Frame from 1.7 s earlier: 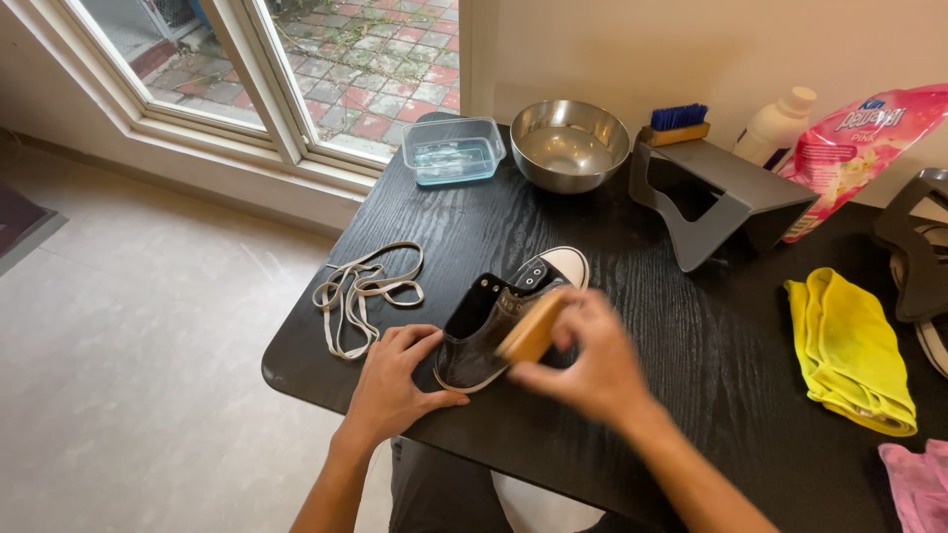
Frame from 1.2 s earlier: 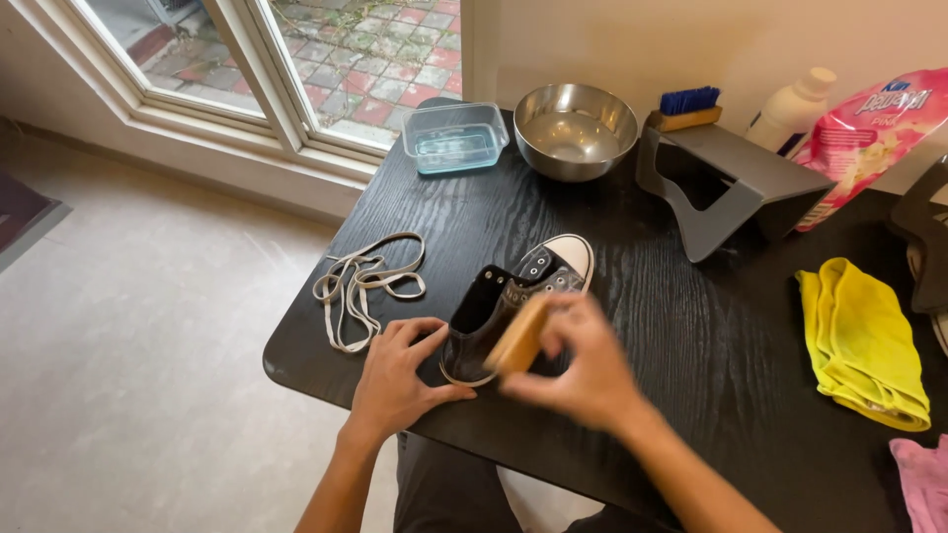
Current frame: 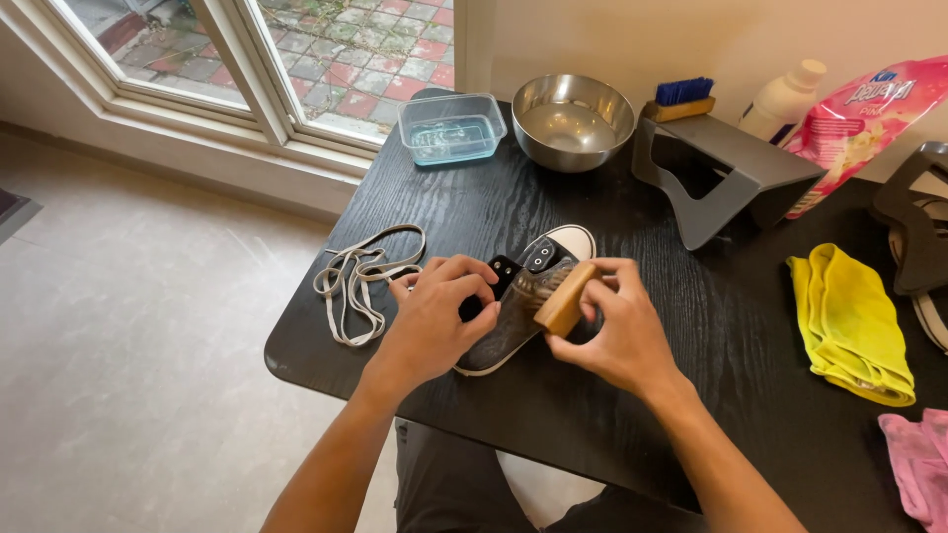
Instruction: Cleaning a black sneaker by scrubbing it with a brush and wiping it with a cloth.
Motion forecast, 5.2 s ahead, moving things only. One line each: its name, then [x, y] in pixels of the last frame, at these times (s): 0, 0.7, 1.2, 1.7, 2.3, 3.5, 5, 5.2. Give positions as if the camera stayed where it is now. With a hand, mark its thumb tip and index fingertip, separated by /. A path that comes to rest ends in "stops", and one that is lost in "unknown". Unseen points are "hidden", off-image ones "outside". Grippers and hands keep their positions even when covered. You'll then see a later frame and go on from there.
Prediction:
wooden brush with brown bristles: [558, 296] [537, 327] [534, 323] [489, 348] [523, 337] [512, 369] [507, 321] [530, 310]
left hand: [499, 303]/[488, 312] [495, 305]/[483, 316] [491, 306]/[480, 315] [468, 307]/[453, 330] [470, 308]/[453, 333] [501, 329]/[481, 354] [467, 300]/[453, 317] [461, 304]/[457, 311]
right hand: [554, 345]/[596, 324] [530, 377]/[571, 354] [511, 372]/[572, 370] [466, 393]/[516, 390] [503, 377]/[546, 389] [488, 405]/[518, 396] [482, 364]/[529, 371] [490, 350]/[546, 355]

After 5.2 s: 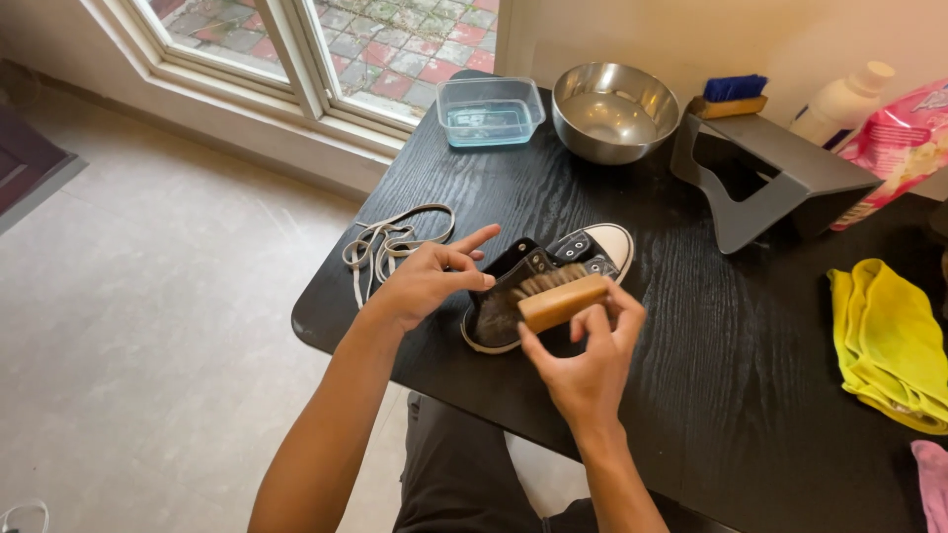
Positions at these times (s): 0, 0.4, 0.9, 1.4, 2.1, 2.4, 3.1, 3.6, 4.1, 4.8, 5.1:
wooden brush with brown bristles: [561, 299] [508, 321] [573, 283] [515, 325] [499, 353] [583, 327] [614, 328] [571, 288] [551, 356] [599, 336] [586, 345]
left hand: [493, 287]/[488, 294] [498, 279]/[481, 297] [502, 282]/[483, 300] [504, 277]/[482, 298] [518, 279]/[501, 306] [521, 285]/[506, 308] [531, 309]/[516, 333] [513, 298]/[512, 305] [530, 298]/[513, 321] [526, 299]/[512, 319] [521, 299]/[505, 320]
right hand: [518, 335]/[574, 346] [484, 361]/[540, 365] [543, 317]/[599, 327] [497, 368]/[543, 367] [480, 389]/[524, 404] [553, 361]/[599, 378] [623, 350]/[658, 373] [570, 301]/[610, 329] [532, 399]/[588, 401] [569, 370]/[617, 388] [566, 384]/[608, 392]

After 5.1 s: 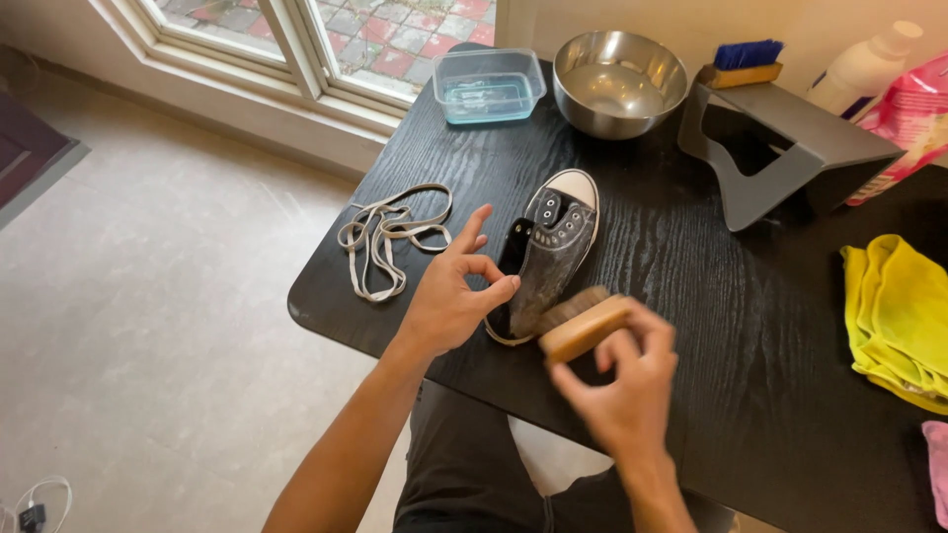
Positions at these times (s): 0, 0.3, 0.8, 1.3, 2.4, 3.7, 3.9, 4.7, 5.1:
black high-top sneaker: [545, 256] [545, 253] [543, 255] [541, 250] [521, 250] [514, 255] [516, 252] [524, 251] [529, 253]
wooden brush with brown bristles: [584, 326] [513, 368] [552, 334] [557, 315] [501, 319] [545, 251] [506, 289] [511, 299] [529, 326]
left hand: [515, 279]/[499, 302] [518, 280]/[502, 304] [514, 281]/[496, 304] [511, 282]/[493, 305] [478, 268]/[460, 289] [480, 275]/[474, 280] [480, 276]/[475, 281] [479, 286]/[482, 282] [503, 291]/[505, 292]
right hand: [563, 365]/[606, 373] [500, 416]/[545, 410] [530, 373]/[573, 372] [535, 357]/[579, 358] [498, 375]/[545, 348] [534, 298]/[593, 282] [506, 349]/[562, 313] [500, 354]/[549, 330] [515, 367]/[557, 367]

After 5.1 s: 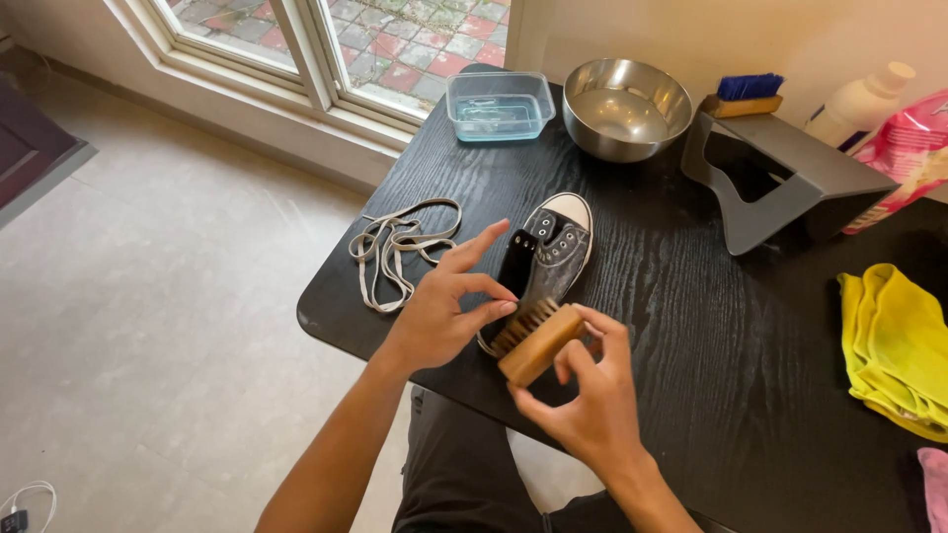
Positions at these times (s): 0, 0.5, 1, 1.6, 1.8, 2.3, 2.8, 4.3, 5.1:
black high-top sneaker: [539, 271] [548, 277] [545, 276] [540, 280] [534, 284] [536, 282] [532, 289] [524, 294] [530, 288]
wooden brush with brown bristles: [536, 342] [571, 368] [595, 347] [521, 327] [547, 291] [502, 353] [553, 298] [547, 281] [543, 311]
left hand: [513, 307]/[515, 309] [542, 327]/[541, 328] [534, 332]/[533, 331] [481, 312]/[480, 315] [477, 308]/[483, 313] [472, 307]/[493, 310] [488, 314]/[480, 322] [474, 301]/[470, 315] [475, 299]/[474, 310]
right hand: [522, 382]/[564, 384] [550, 403]/[591, 413] [568, 387]/[617, 399] [517, 391]/[568, 356] [535, 341]/[581, 323] [497, 407]/[543, 384] [535, 348]/[582, 335] [524, 330]/[588, 321] [525, 356]/[575, 352]

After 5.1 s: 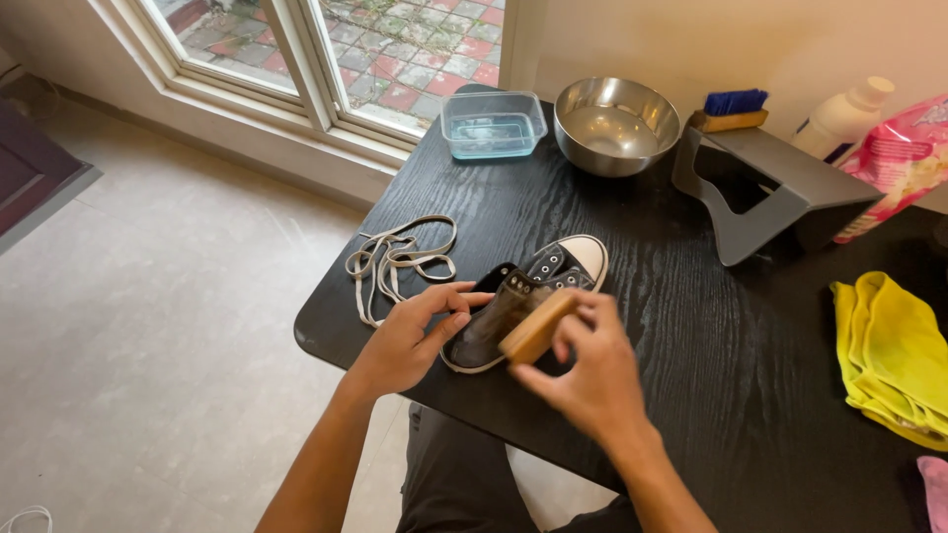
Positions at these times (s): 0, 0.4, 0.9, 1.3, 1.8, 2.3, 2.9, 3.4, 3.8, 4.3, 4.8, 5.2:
wooden brush with brown bristles: [536, 324] [560, 321] [564, 300] [577, 302] [542, 327] [577, 291] [600, 278] [592, 293] [591, 311] [544, 352] [498, 391] [507, 380]
left hand: [467, 314]/[466, 325] [468, 313]/[467, 328] [512, 294]/[501, 297] [521, 288]/[509, 296] [515, 293]/[509, 299] [515, 295]/[513, 305] [514, 296]/[513, 305] [511, 294]/[510, 302] [523, 301]/[518, 309] [522, 311]/[526, 316] [520, 305]/[522, 313] [518, 311]/[515, 319]
right hand: [519, 369]/[568, 365] [538, 363]/[585, 359] [556, 348]/[605, 323] [561, 342]/[606, 327] [540, 381]/[584, 350] [565, 324]/[619, 317] [579, 309]/[634, 305] [570, 328]/[620, 320] [568, 348]/[616, 342] [523, 392]/[566, 386] [486, 440]/[540, 424] [488, 427]/[544, 421]

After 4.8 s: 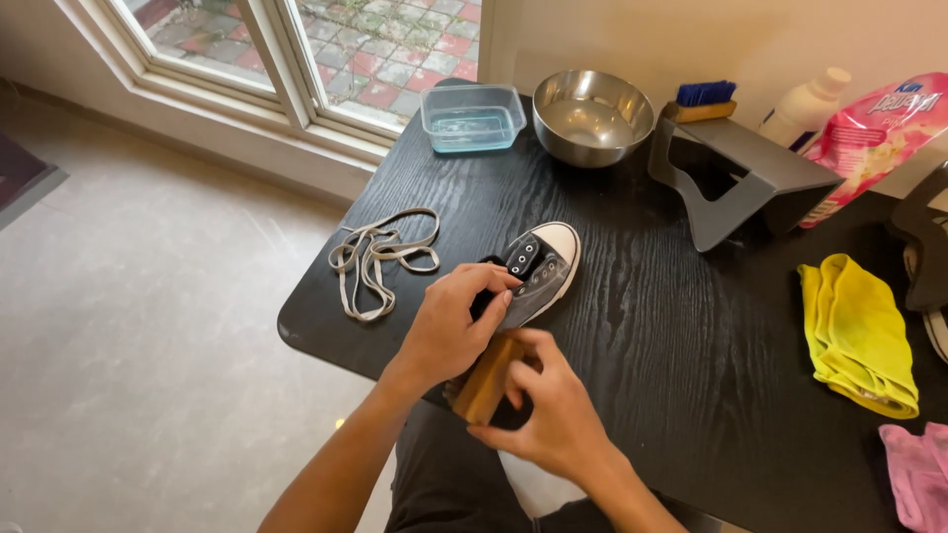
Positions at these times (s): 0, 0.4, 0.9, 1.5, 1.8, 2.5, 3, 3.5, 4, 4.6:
black high-top sneaker: [515, 293] [513, 295] [498, 301] [501, 295] [503, 293] [497, 284] [494, 282] [494, 284] [492, 285] [487, 290]
wooden brush with brown bristles: [484, 379] [492, 368] [473, 383] [527, 330] [515, 328] [521, 308] [572, 252] [521, 279] [550, 264] [559, 265]
left hand: [504, 294]/[506, 301] [502, 299]/[499, 307] [469, 320]/[455, 337] [465, 300]/[452, 323] [462, 302]/[450, 324] [484, 283]/[481, 288] [479, 280]/[481, 287] [476, 282]/[478, 288] [474, 286]/[478, 297] [469, 292]/[470, 306]
right hand: [474, 427]/[526, 409] [475, 415]/[530, 406] [462, 425]/[512, 421] [510, 366]/[563, 369] [501, 369]/[544, 360] [523, 357]/[557, 332] [565, 293]/[596, 282] [517, 308]/[569, 298] [534, 298]/[588, 290] [540, 300]/[593, 290]

